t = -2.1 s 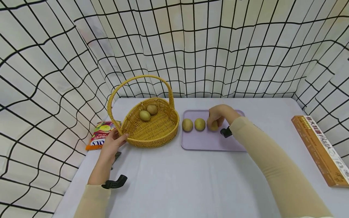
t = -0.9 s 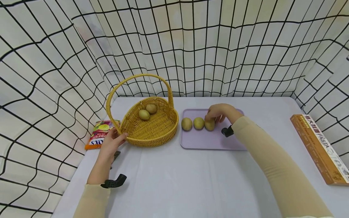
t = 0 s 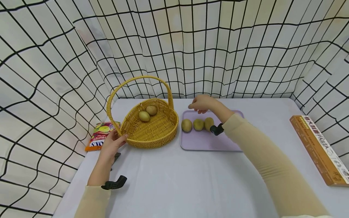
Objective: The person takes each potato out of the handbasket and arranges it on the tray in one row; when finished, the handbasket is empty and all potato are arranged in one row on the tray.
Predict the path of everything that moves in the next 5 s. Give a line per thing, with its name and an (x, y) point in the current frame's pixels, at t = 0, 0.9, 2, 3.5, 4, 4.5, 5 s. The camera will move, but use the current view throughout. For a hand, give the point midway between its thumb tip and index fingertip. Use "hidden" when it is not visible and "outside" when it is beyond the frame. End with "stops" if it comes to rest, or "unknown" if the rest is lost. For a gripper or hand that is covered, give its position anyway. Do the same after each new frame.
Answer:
right hand: (184, 108) (157, 107) (145, 102) (141, 113) (139, 113) (137, 113) (137, 108)

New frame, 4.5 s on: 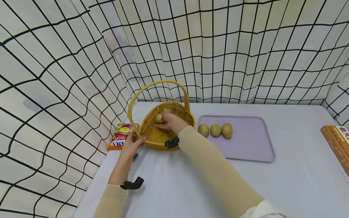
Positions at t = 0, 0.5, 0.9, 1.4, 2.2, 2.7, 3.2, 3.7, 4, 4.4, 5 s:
round yellowish potato: (159, 118) (159, 114) (161, 111) (165, 113) (174, 111) (189, 113) (207, 118) (223, 127) (236, 130) (242, 134) (240, 132)
right hand: (155, 116) (156, 111) (159, 107) (161, 108) (167, 105) (179, 108) (196, 113) (213, 121) (225, 125) (231, 128) (229, 126)

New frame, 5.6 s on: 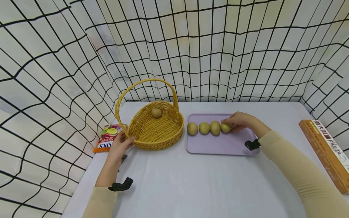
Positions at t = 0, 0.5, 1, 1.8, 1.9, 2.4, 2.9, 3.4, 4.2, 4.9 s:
round yellowish potato: (226, 127) (229, 128) (234, 128) stops
right hand: (217, 124) (219, 118) (210, 114) (173, 111) (169, 111) (159, 110) (159, 110) (160, 111) (156, 114) (154, 114)

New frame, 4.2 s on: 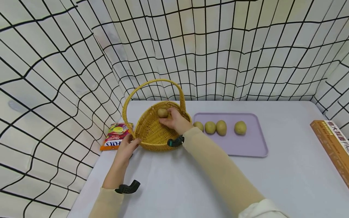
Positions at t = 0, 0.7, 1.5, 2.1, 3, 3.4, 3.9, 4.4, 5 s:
small brown potato: (162, 113) (162, 113) (162, 115) (157, 112) (161, 118) (170, 121) (189, 122) (214, 123) (244, 127)
right hand: (162, 113) (159, 113) (155, 112) (152, 109) (153, 114) (162, 117) (181, 118) (205, 119) (234, 124)

